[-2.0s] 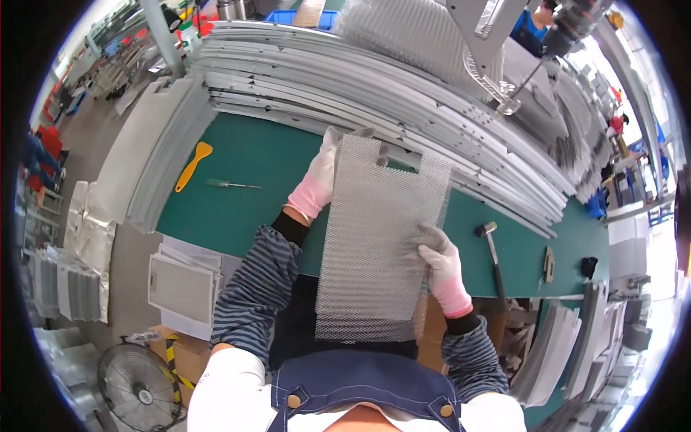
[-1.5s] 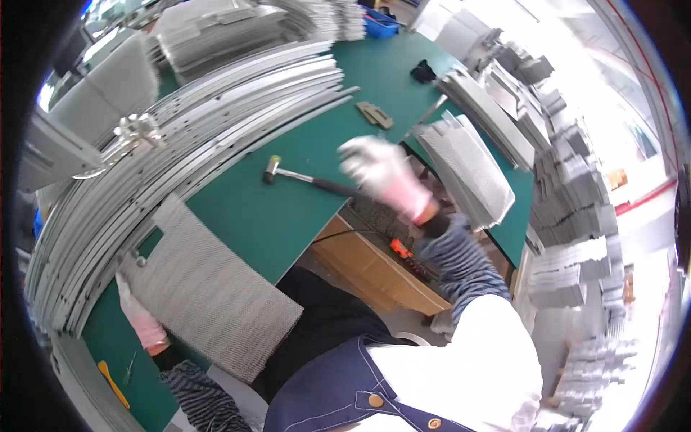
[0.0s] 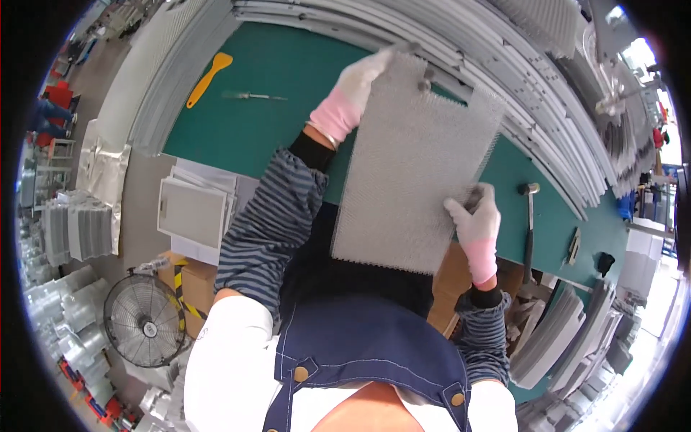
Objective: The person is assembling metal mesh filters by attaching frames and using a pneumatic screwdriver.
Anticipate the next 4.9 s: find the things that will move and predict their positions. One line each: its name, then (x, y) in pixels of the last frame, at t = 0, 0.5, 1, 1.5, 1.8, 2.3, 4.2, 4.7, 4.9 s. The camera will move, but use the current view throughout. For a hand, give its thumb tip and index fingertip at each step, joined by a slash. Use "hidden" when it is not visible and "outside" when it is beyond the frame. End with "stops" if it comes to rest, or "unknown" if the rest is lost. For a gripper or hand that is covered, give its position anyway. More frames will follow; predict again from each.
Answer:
notched metal mesh sheet: (412, 173) (417, 164) (403, 264) (421, 242) (416, 239) (400, 241) (403, 239) (415, 248) (415, 247)
gray-beige plastic latch: (573, 245) (573, 245) (573, 245) (570, 237) (568, 234) (468, 128) (429, 164) (425, 173) (427, 180)
left hand: (390, 61)/(411, 54) (374, 70)/(371, 24) (380, 150)/(398, 111) (424, 192)/(427, 182) (421, 182)/(420, 174) (423, 185)/(460, 164) (398, 156)/(403, 149) (406, 158)/(414, 153) (409, 160)/(415, 156)
right hand: (449, 204)/(460, 187) (446, 241)/(448, 223) (479, 218)/(472, 201) (584, 212)/(584, 218) (569, 241)/(585, 234) (482, 138)/(488, 125) (439, 186)/(445, 164) (437, 206)/(439, 185) (436, 211)/(432, 174)

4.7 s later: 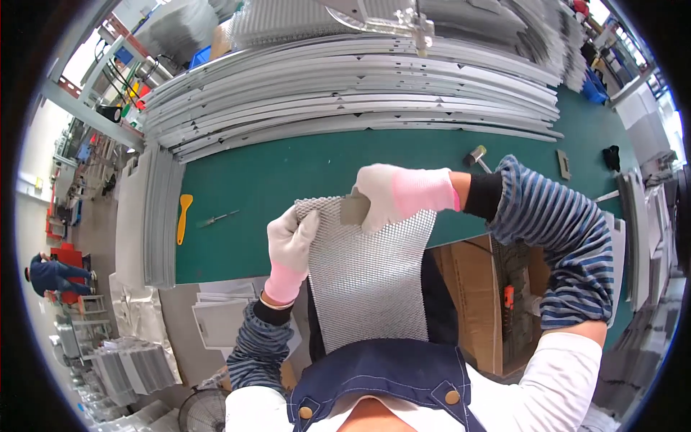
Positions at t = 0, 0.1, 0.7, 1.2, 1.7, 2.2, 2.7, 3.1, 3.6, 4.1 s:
notched metal mesh sheet: (367, 275) (368, 275) (347, 279) (360, 268) (365, 282) (348, 288) (352, 297) (370, 300) (384, 299) (395, 255)
gray-beige plastic latch: (356, 210) (360, 215) (318, 232) (331, 215) (348, 249) (306, 268) (319, 276) (361, 354) (390, 258) (387, 198)
aluminum frame strip: hidden hidden (339, 127) (341, 123) (308, 203) (324, 201) (339, 215) (339, 213) (372, 177) (363, 152)
left hand: (315, 212)/(326, 204) (319, 212)/(329, 205) (309, 218)/(317, 194) (310, 207)/(310, 176) (310, 228)/(313, 188) (296, 231)/(305, 199) (262, 238)/(271, 205) (281, 231)/(292, 201) (335, 211)/(320, 202) (337, 297)/(339, 289)
right hand: (371, 231)/(371, 213) (373, 236)/(361, 208) (445, 133)/(443, 122) (544, 127)/(537, 111) (396, 191)/(378, 185) (409, 195)/(390, 187) (460, 220)/(455, 207) (417, 261)/(385, 200) (410, 203)/(418, 195) (390, 171)/(402, 167)

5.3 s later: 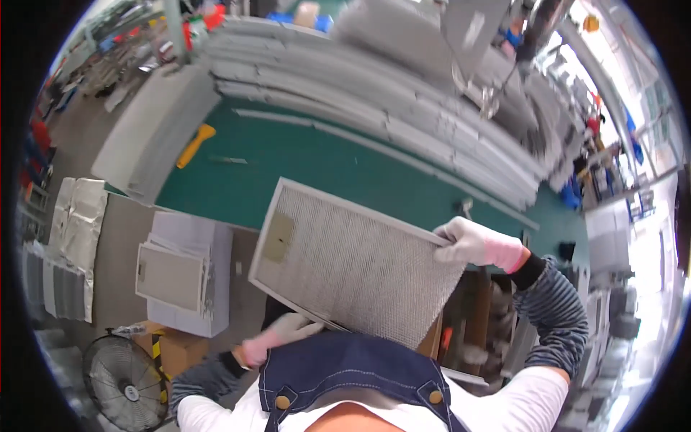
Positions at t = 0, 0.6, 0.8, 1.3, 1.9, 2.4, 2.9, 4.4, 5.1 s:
notched metal mesh sheet: (362, 270) (367, 298) (364, 292) (374, 293) (371, 163) (383, 297) (381, 305) (349, 296) (342, 299)
gray-beige plastic latch: (279, 237) (281, 270) (278, 276) hidden hidden (459, 311) (457, 314) hidden hidden
aluminum frame strip: (266, 231) (418, 260) (412, 254) (418, 258) (462, 170) (404, 255) (346, 249) (311, 246) (293, 235)
left hand: (321, 317)/(322, 315) (406, 266)/(386, 260) (402, 265)/(368, 259) (386, 259)/(400, 230) (296, 135)/(290, 105) (373, 263)/(362, 254) (331, 261)/(327, 256) (294, 253)/(312, 238) (315, 256)/(317, 241)
right hand: (438, 251)/(437, 246) (431, 284)/(418, 261) (441, 274)/(423, 249) (447, 278)/(441, 261) (403, 255)/(404, 231) (427, 276)/(441, 265) (354, 263)/(361, 262) (322, 262)/(331, 252) (327, 256)/(340, 243)

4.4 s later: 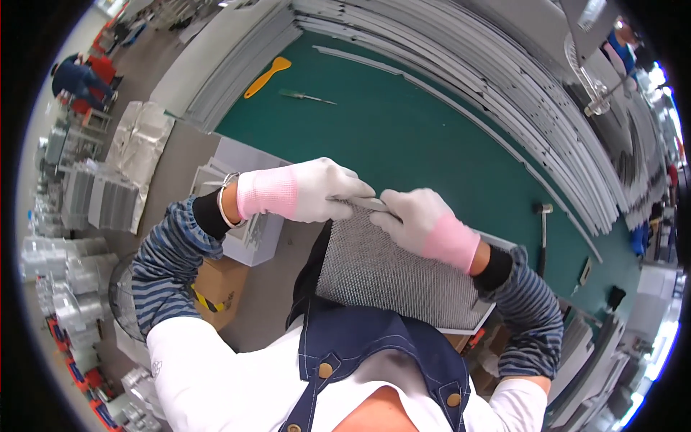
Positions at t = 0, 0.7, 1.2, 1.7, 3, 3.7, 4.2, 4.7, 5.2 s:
notched metal mesh sheet: (394, 270) (386, 269) (400, 249) (552, 112) (441, 250) (465, 261) (459, 227) (481, 116) (435, 88)
gray-beige plastic latch: hidden hidden hidden (515, 207) hidden hidden (391, 299) (378, 64) (388, 43)
aluminum frame strip: (367, 203) (351, 186) (380, 190) (508, 200) (508, 186) (541, 228) (510, 173) (488, 63) (436, 45)
black-handled mallet: (543, 242) (543, 242) (543, 242) (543, 242) (543, 242) (543, 242) (543, 242) (543, 242) (543, 224)
left hand: (346, 208)/(369, 195) (370, 214)/(376, 198) (340, 193)/(351, 178) (404, 50)/(391, 6) (484, 201)/(484, 185) (519, 233)/(516, 216) (503, 146)/(513, 118) (345, 67)/(364, 79) (524, 188)/(539, 140)
right hand: (375, 224)/(388, 215) (383, 218)/(401, 206) (401, 256)/(407, 199) (538, 221)/(543, 188) (501, 219)/(543, 189) (530, 254)/(574, 233) (564, 235)/(559, 222) (587, 196)/(587, 190) (540, 205)/(537, 190)

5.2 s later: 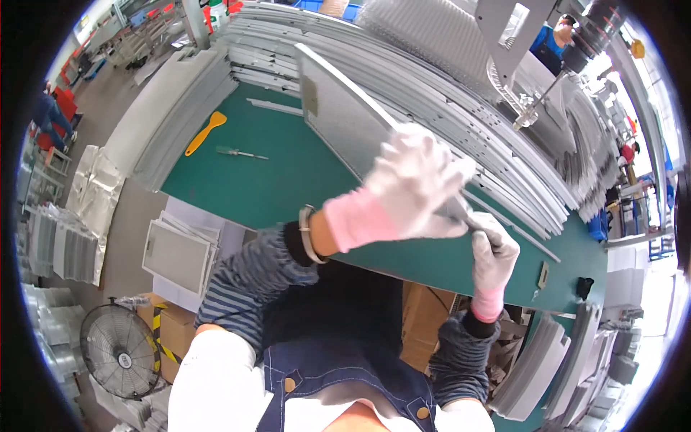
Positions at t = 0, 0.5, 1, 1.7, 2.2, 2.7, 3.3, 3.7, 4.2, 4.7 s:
notched metal mesh sheet: (356, 135) (354, 128) (359, 125) (350, 174) (326, 117) (343, 123) (343, 122) (336, 129) (315, 117) (300, 210)
gray-beige plastic latch: (310, 96) (313, 85) (326, 84) (332, 98) (291, 81) (303, 87) (302, 85) (294, 89) (284, 85) (435, 161)
aluminum frame strip: (356, 92) (356, 97) (367, 92) (306, 137) (326, 93) (347, 90) (352, 82) (351, 85) (326, 91) (354, 106)
black-handled mallet: (488, 244) (485, 224) (515, 178) (506, 251) stops
power screwdriver with gray screw feeder: (540, 38) (540, 38) (540, 38) (488, 83) (468, 69) (521, 93) (580, 134) (575, 200) (577, 169) (527, 121)
left hand: (453, 220)/(463, 171) (447, 202)/(438, 185) (445, 195)/(436, 180) (374, 270)/(355, 227) (420, 208)/(430, 173) (441, 218)/(459, 194) (442, 211)/(455, 189) (447, 226)/(438, 205) (417, 234)/(401, 220) (225, 267)/(235, 226)
right hand: (475, 232)/(470, 218) (488, 223)/(485, 214) (502, 189)/(498, 183) (561, 154)/(560, 142) (612, 62)/(599, 46) unknown

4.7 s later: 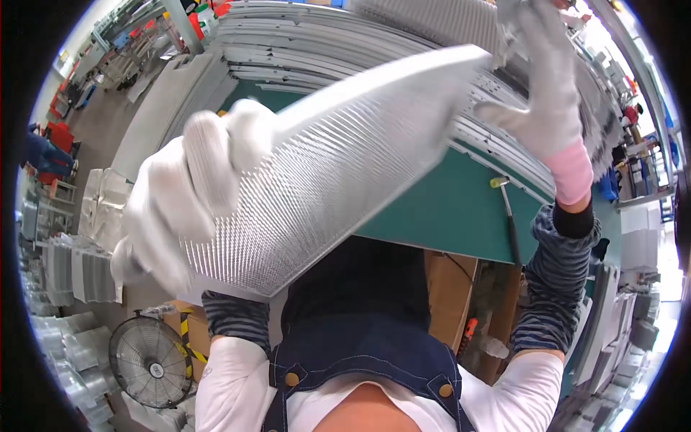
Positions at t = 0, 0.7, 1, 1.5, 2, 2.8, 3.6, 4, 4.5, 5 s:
notched metal mesh sheet: (324, 184) (377, 203) (367, 212) (367, 203) (414, 181) (427, 155) (312, 149) (181, 247) (187, 266) hidden
gray-beige plastic latch: (441, 124) (431, 236) (432, 238) (432, 233) (434, 183) (429, 76) (279, 36) (188, 165) (157, 262) hidden
aluminum frame strip: (362, 84) (388, 158) (369, 150) (378, 155) (411, 180) (448, 52) (260, 12) (124, 223) (153, 260) hidden
power screwdriver with gray screw feeder: (491, 53) outside stops
small green-handled screwdriver: hidden hidden hidden (256, 111) (246, 121) stops
left hand: (257, 247)/(263, 207) (304, 131)/(311, 125) (406, 181)/(424, 179) (281, 136)/(285, 110) (385, 184)/(395, 156) (326, 145)/(339, 158) (261, 171)/(285, 166) (187, 281)/(192, 274) (130, 263)/(128, 268) (198, 83)/(187, 74)
right hand: (512, 72)/(538, 35) (433, 221)/(442, 200) (445, 191)/(443, 182) (447, 190)/(444, 181) (486, 187)/(473, 180) (490, 205)/(485, 177) (284, 198)/(283, 188) (315, 185)/(314, 151) (532, 66)/(539, 58) (464, 38)/(462, 15)

